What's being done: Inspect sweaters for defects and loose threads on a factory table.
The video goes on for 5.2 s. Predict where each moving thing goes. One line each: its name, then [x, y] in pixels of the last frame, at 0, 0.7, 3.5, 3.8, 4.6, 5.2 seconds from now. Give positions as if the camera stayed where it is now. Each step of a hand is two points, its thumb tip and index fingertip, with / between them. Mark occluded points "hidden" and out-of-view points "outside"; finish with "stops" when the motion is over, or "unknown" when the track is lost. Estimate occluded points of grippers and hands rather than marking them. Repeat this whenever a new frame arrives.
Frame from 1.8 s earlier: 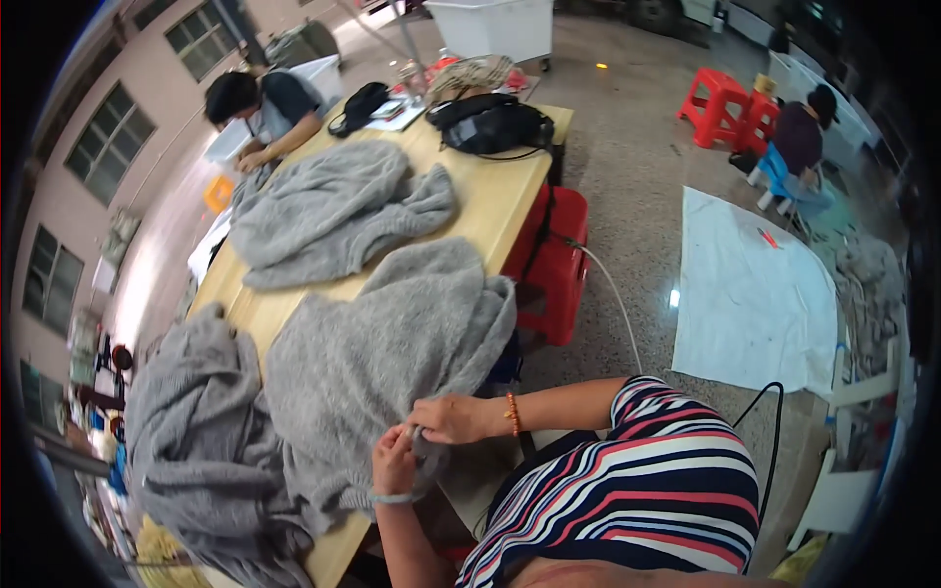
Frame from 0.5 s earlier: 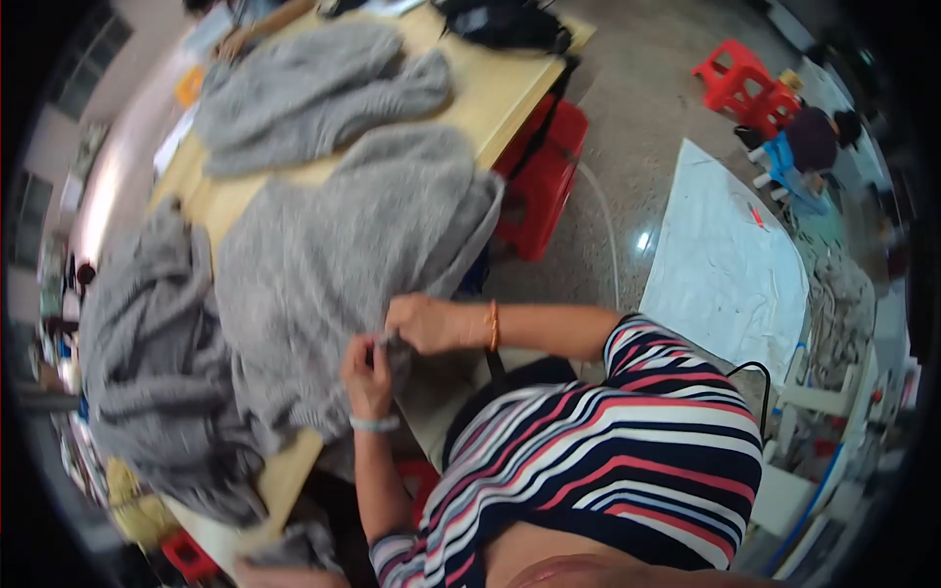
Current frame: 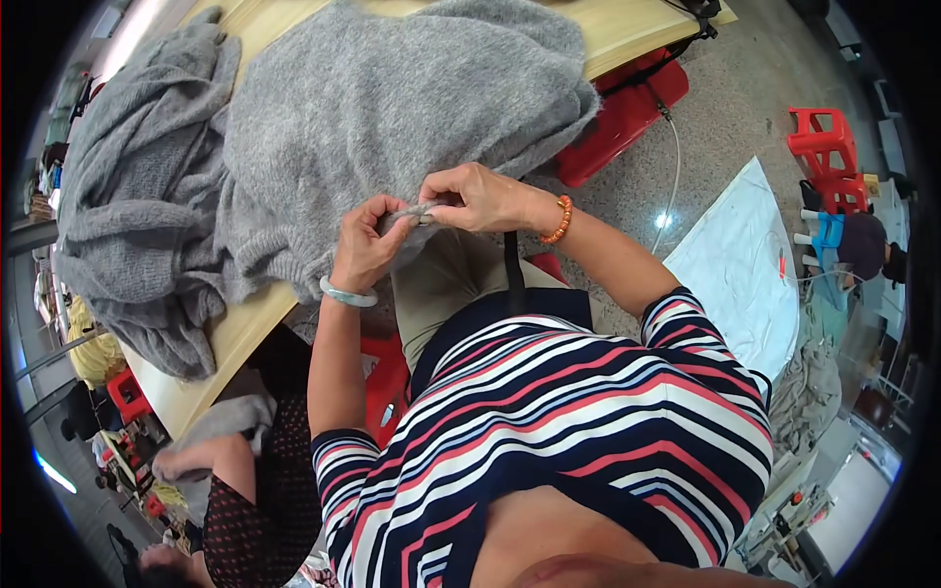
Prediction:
gray knit cardigan: [390, 132] [394, 124] [415, 161] [470, 158] hidden hidden
gray knit cardigan: [135, 184] [135, 184] [135, 184] [135, 184] [135, 184] [122, 240]
left hand: [407, 219]/[405, 217] [455, 224]/[451, 207] [368, 160]/[376, 124] [497, 239]/[496, 166] unknown
right hand: [439, 216]/[437, 207] [483, 214]/[477, 203] [456, 173]/[427, 123] [552, 159]/[514, 99] outside [533, 50]/[527, 49]

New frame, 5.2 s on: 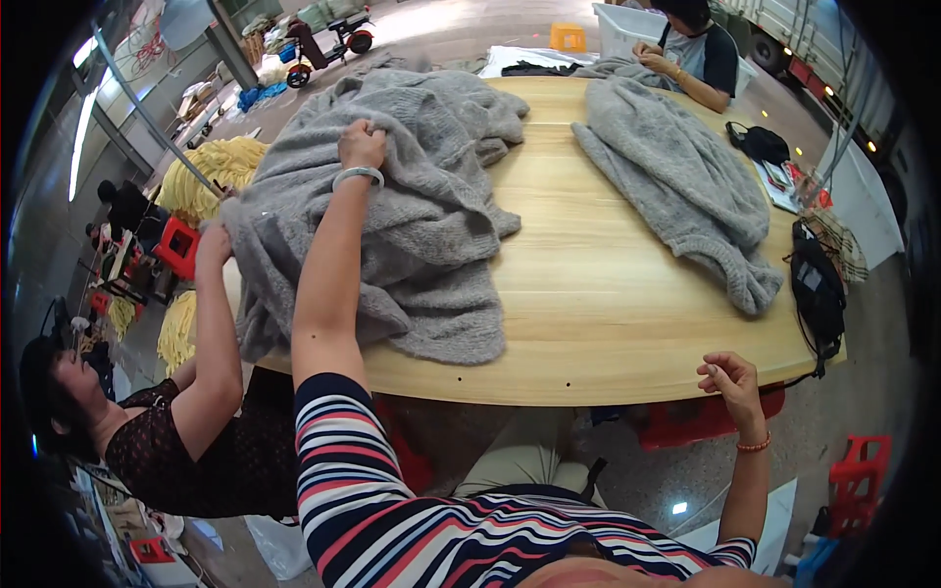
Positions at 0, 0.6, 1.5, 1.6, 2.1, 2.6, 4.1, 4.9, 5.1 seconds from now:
gray knit cardigan: [326, 198] [300, 338] [281, 412] stops
gray knit cardigan: hidden [309, 180] [305, 193] [328, 215] [433, 299] [440, 304] [613, 334] [604, 343] [628, 354]
left hand: [382, 133]/[376, 133] [589, 404]/[590, 393] [323, 211]/[312, 203] [386, 271]/[393, 255] [436, 216]/[436, 187] [451, 215]/[455, 212] [336, 303]/[335, 274] [485, 349]/[492, 339] [498, 384]/[507, 374]
right hand: [711, 366]/[707, 360] [572, 353]/[576, 304] [613, 340]/[615, 321] [611, 343]/[613, 325] [579, 344]/[584, 316] [531, 291]/[555, 243] [649, 366]/[659, 329] [611, 394]/[615, 359] [533, 397]/[521, 368]

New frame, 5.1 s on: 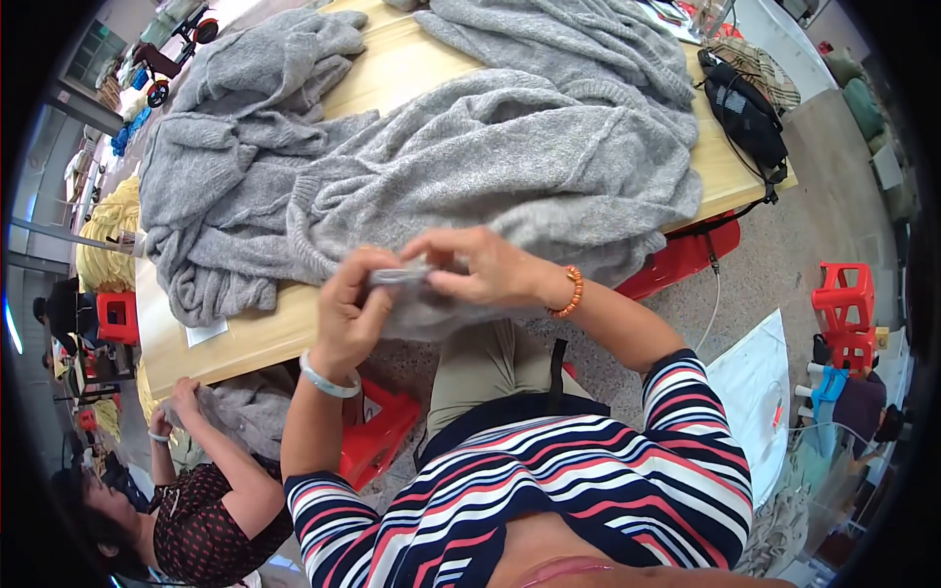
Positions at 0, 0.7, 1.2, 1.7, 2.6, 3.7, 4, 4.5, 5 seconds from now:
gray knit cardigan: [493, 191] [465, 195] [449, 201] [443, 204] [481, 209] [485, 170] [495, 201] [475, 216] [484, 212]
left hand: [388, 286]/[392, 271] [299, 174]/[289, 171] [266, 211]/[262, 200] [255, 266]/[251, 258] [297, 262]/[291, 259] [400, 283]/[390, 276] [398, 276]/[389, 269] [387, 288]/[378, 283] [395, 308]/[392, 302]
right hand: [436, 287]/[412, 260] [583, 106]/[582, 119] [500, 174]/[501, 172] [576, 57]/[557, 44] [537, 148]/[525, 133] [470, 313]/[392, 315] outside outside [477, 323]/[442, 308]

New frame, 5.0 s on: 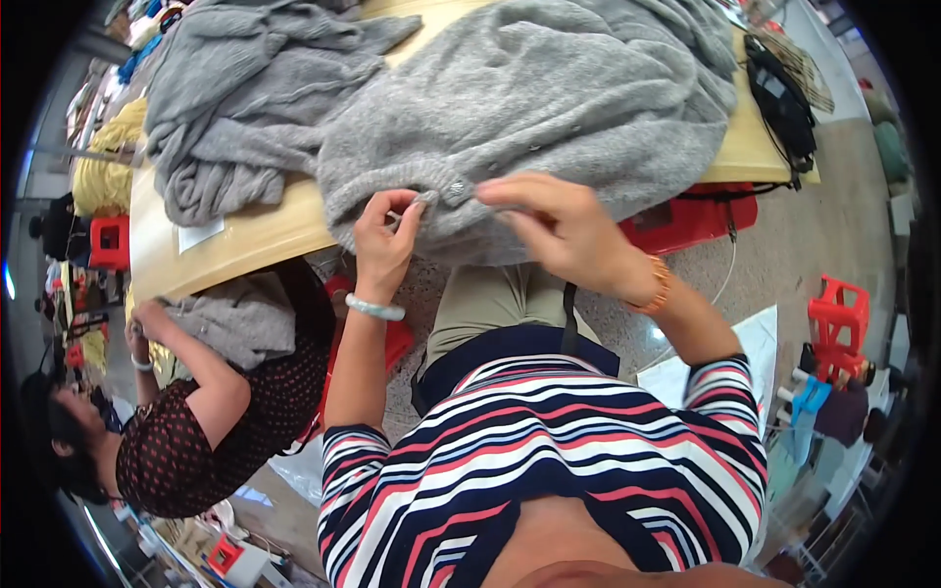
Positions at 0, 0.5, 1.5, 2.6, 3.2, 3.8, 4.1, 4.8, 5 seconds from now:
gray knit cardigan: [529, 118] [526, 133] [556, 126] [545, 129] [563, 127] stops
left hand: [418, 204]/[415, 198] [426, 233]/[428, 227] [437, 241]/[440, 236] [454, 203]/[456, 199] [441, 215]/[447, 214] [444, 199]/[448, 207] [439, 195]/[450, 200] [449, 207]/[457, 222] [459, 229]/[457, 221]
right hand: [521, 214]/[487, 190] [466, 231]/[459, 233] [456, 249]/[454, 239] [486, 264]/[485, 249] [463, 237]/[466, 222] [470, 227]/[464, 211] [465, 222]/[464, 207] [469, 228]/[468, 208] [471, 228]/[469, 206]

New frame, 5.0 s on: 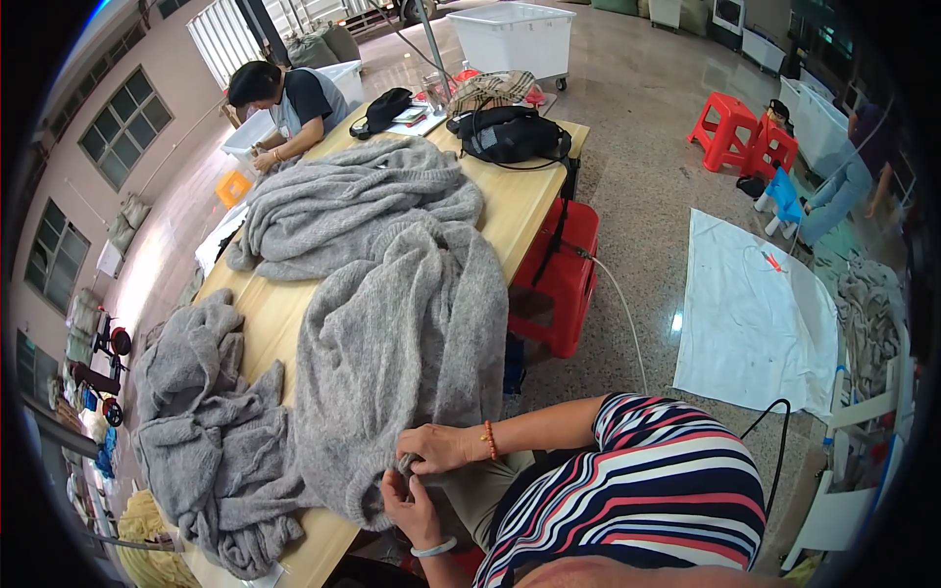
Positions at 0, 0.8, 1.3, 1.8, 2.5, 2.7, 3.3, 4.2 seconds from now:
gray knit cardigan: [400, 360] [400, 361] [400, 368] [401, 387] [398, 389] [400, 389] [401, 372] [397, 380]
right hand: [417, 467]/[403, 456] [417, 474]/[410, 466] [421, 470]/[411, 466] [424, 454]/[413, 454] [422, 461]/[411, 458] [424, 467]/[414, 460] stops

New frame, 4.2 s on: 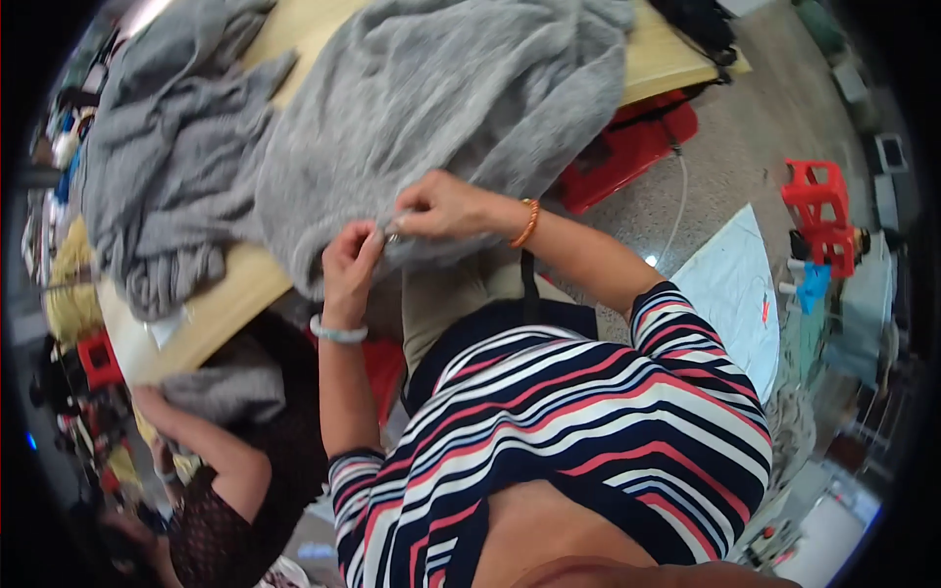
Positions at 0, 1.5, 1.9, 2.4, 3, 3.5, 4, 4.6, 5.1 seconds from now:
gray knit cardigan: [434, 125] [441, 117] [453, 107] [452, 101] [454, 103] [455, 104] [455, 104] [449, 106] [446, 114]
left hand: [380, 233]/[384, 232] [417, 221]/[421, 210] [415, 221]/[416, 218] [394, 211]/[387, 211] [394, 201]/[398, 207] [395, 204]/[402, 201] [396, 223]/[400, 211] [397, 219]/[396, 217] [397, 226]/[398, 222]
right hand: [403, 231]/[409, 229] [431, 247]/[436, 238] [436, 243]/[431, 234] [419, 237]/[414, 222] [420, 228]/[418, 212] [419, 219]/[409, 197] [419, 222]/[411, 205] [422, 217]/[412, 209] [436, 224]/[425, 220]

